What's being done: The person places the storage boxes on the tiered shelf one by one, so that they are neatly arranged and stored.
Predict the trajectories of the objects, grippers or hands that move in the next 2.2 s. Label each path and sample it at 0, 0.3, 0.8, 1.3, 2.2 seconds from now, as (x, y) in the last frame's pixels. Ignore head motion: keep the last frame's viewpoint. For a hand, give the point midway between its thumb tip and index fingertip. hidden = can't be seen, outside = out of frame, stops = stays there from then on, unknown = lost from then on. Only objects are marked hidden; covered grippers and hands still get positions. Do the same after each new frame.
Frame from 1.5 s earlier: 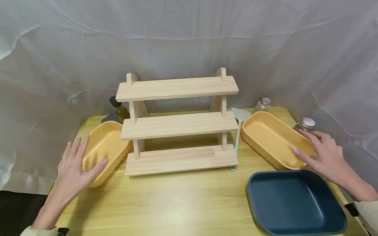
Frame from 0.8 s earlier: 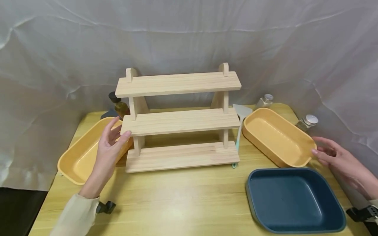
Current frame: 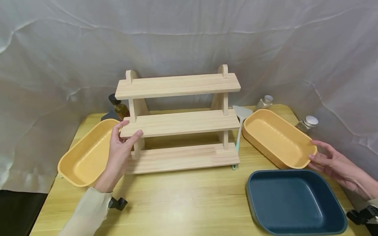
yellow plastic storage box: (280, 138) (280, 138) (282, 139) (290, 135) (294, 94)
right hand: (311, 150) (312, 149) (318, 145) (330, 140) (344, 97)

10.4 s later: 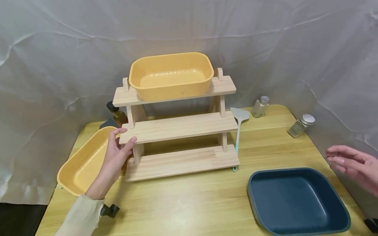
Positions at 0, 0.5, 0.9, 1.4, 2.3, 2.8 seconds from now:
dark blue plastic storage box: (298, 201) (298, 201) (298, 201) (298, 199) (294, 174) (281, 155)
right hand: (334, 155) (321, 172) (318, 176) (320, 175) (330, 159) (320, 145)

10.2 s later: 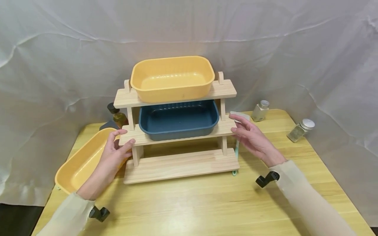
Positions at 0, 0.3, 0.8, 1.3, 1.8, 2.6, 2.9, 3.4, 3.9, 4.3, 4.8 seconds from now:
yellow plastic storage box: (90, 162) (90, 162) (90, 162) (90, 162) (90, 162) (90, 162) (90, 162) (93, 163) (91, 164) (84, 164) (72, 159)
left hand: (132, 135) (125, 137) (110, 141) (93, 147) (69, 158) (54, 177) (63, 180) (69, 182) (65, 183) (55, 185) (40, 181)

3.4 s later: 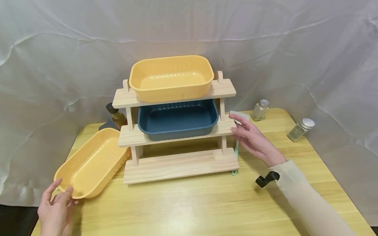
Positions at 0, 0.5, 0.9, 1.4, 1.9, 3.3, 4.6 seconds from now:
yellow plastic storage box: (92, 163) (89, 165) (82, 165) (70, 159) (67, 157) (120, 178) (176, 170)
left hand: (68, 183) (64, 184) (54, 186) (38, 182) (29, 179) (83, 177) (142, 166)

